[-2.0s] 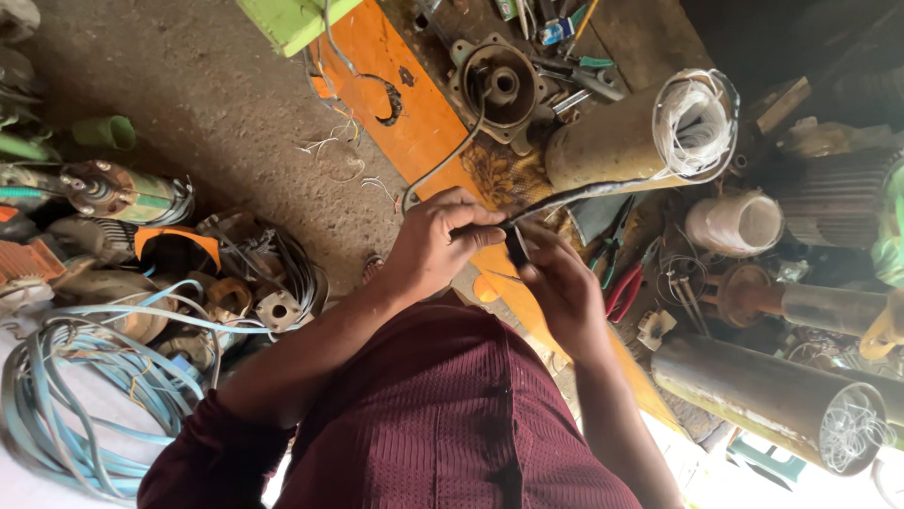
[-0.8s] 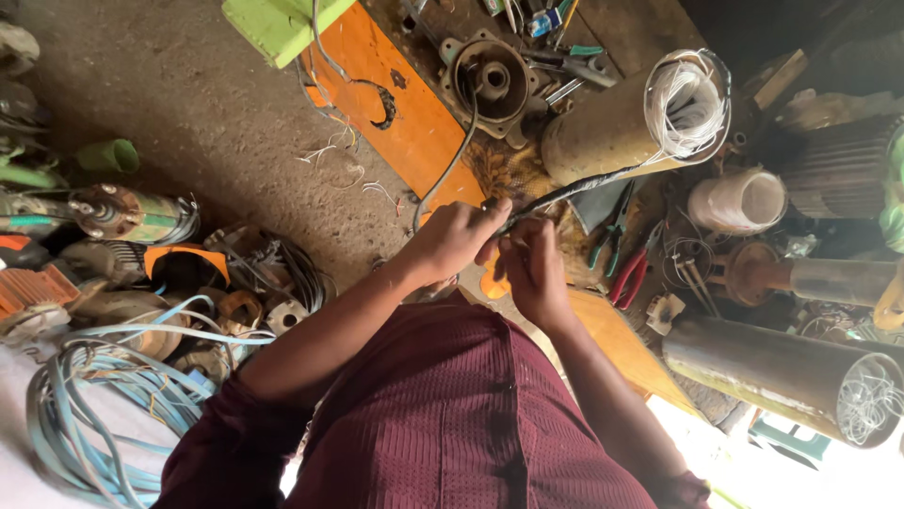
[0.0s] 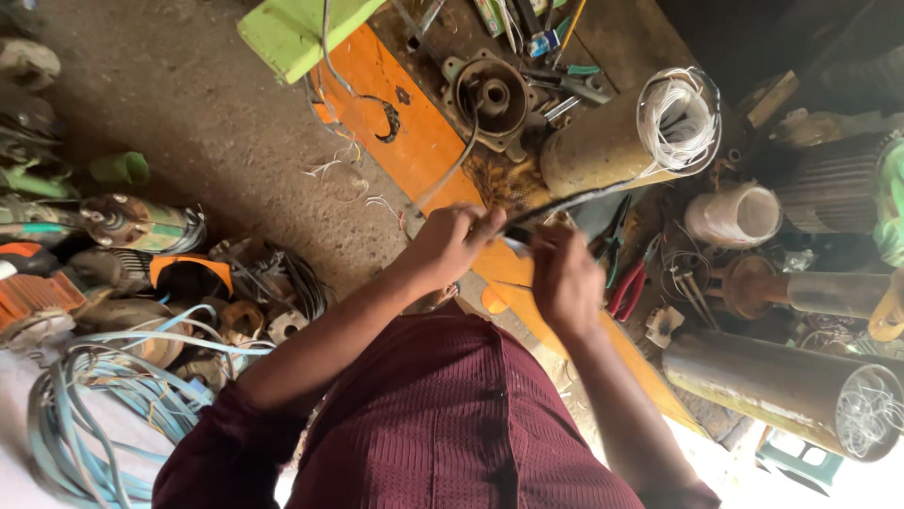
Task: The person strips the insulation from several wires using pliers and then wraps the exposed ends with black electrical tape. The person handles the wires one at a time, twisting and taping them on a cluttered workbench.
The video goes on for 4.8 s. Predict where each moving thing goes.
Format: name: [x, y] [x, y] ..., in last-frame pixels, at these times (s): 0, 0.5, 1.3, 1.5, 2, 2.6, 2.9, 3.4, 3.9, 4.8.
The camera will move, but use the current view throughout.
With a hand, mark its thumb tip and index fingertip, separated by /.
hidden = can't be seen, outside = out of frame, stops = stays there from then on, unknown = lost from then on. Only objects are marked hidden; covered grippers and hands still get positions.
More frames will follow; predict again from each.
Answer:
roll of black electrical tape: [517, 242] [508, 235] [532, 241] [512, 187] [521, 188] [528, 179] [533, 236] [518, 207] [552, 178] [566, 231]
grey cable with black taped splice: [507, 223] [514, 219] [517, 221] [519, 213] [518, 215] [534, 203] [532, 224] [534, 214] [544, 206] [569, 218]
left hand: [509, 216]/[488, 231] [512, 208]/[498, 235] [511, 225]/[504, 216] [514, 212]/[497, 220] [525, 220]/[508, 215] [537, 205]/[516, 213] [537, 206]/[518, 229] [547, 192]/[521, 226] [561, 204]/[526, 216] [576, 209]/[555, 208]
right hand: [537, 236]/[552, 229] [527, 241]/[539, 231] [556, 225]/[570, 216] [552, 213]/[562, 198] [559, 203]/[564, 191] [570, 208]/[575, 198] [536, 247]/[549, 235] [563, 233]/[571, 220] [597, 209]/[610, 207] [596, 223]/[604, 204]

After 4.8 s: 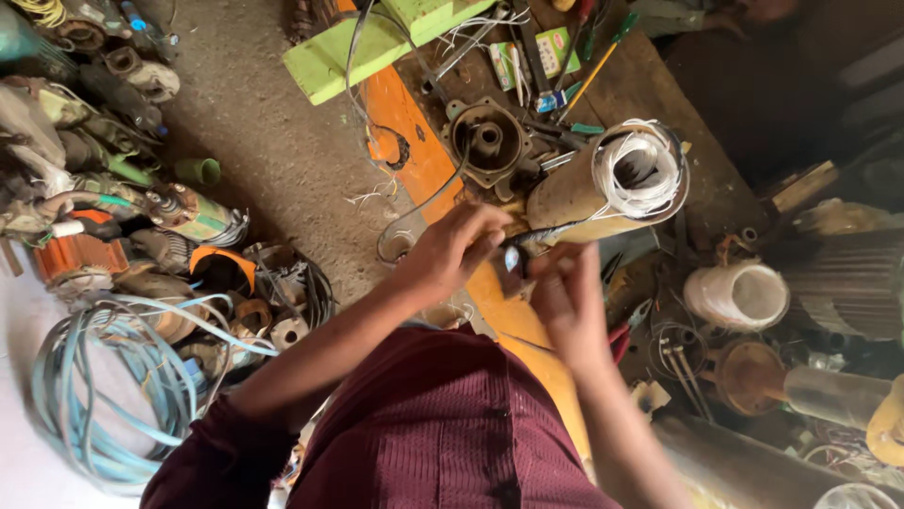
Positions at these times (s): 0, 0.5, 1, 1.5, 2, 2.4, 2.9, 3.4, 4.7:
roll of black electrical tape: [513, 260] [513, 259] [519, 255] [522, 252] [510, 226] [541, 212] [547, 203] [547, 246] [562, 205]
grey cable with black taped splice: [506, 242] [509, 241] [514, 244] [518, 246] [517, 238] [510, 231] [507, 231] [520, 227] [532, 227]
left hand: [507, 231]/[499, 233] [513, 233]/[496, 235] [518, 227]/[502, 239] [530, 221]/[517, 241] [529, 217]/[520, 233] [537, 235]/[527, 229] [528, 246]/[523, 221] [535, 231]/[528, 218] [563, 230]/[541, 215]
right hand: [543, 256]/[555, 240] [532, 261]/[543, 247] [526, 276]/[535, 265] [532, 272]/[541, 266] [570, 251]/[577, 243] [583, 216]/[582, 206] [597, 215]/[599, 201] [585, 246]/[591, 236] [614, 211]/[612, 201]

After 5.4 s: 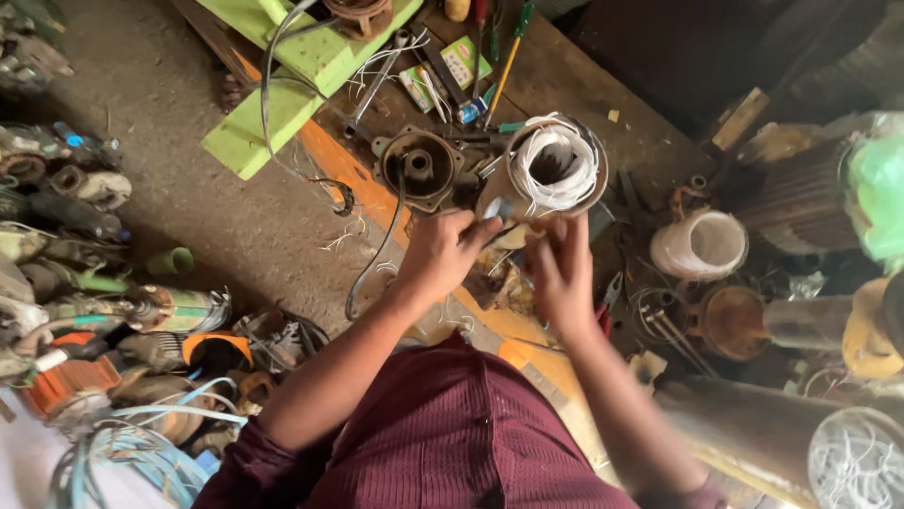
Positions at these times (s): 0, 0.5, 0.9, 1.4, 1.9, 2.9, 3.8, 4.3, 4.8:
roll of black electrical tape: [496, 211] [493, 218] [513, 254] [509, 247] [509, 213] [516, 236] [522, 226] [517, 239] [520, 279]
left hand: [496, 223]/[470, 238] [502, 244]/[488, 236] [498, 234]/[481, 233] [508, 219]/[493, 237] [494, 234]/[491, 241] [513, 217]/[503, 238] [506, 237]/[499, 229] [501, 226]/[496, 216] [481, 274]/[480, 253]
right hand: [530, 231]/[539, 220] [536, 223]/[534, 211] [533, 246]/[548, 233] [512, 266]/[522, 245] [530, 258]/[546, 249] [545, 244]/[550, 231] [535, 229]/[542, 217] [529, 226]/[513, 226] [523, 294]/[515, 265]

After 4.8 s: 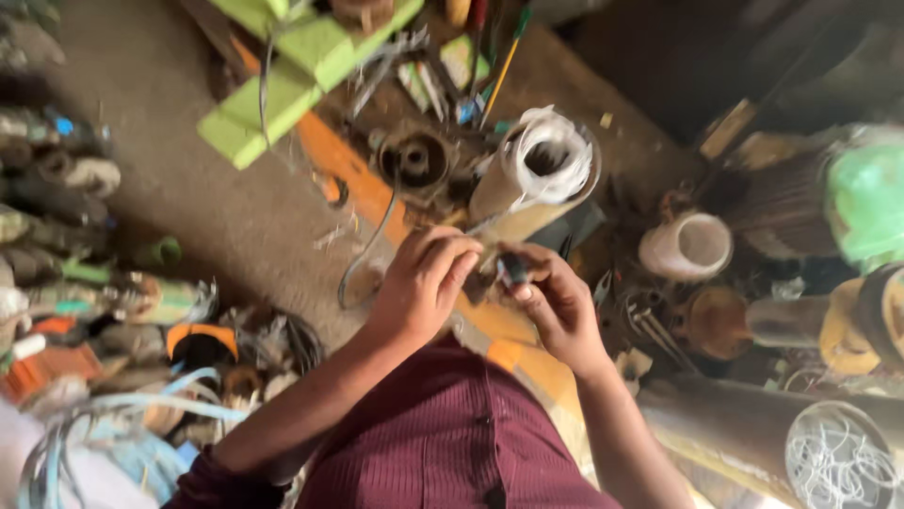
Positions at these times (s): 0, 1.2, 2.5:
roll of black electrical tape: [511, 269] [430, 314] [384, 245]
grey cable with black taped splice: [463, 236] [391, 282] [384, 277]
left hand: [473, 261]/[473, 241] [375, 289]/[383, 277] [396, 294]/[397, 271]
right hand: [514, 283]/[507, 255] [434, 330]/[435, 329] [414, 269]/[409, 242]

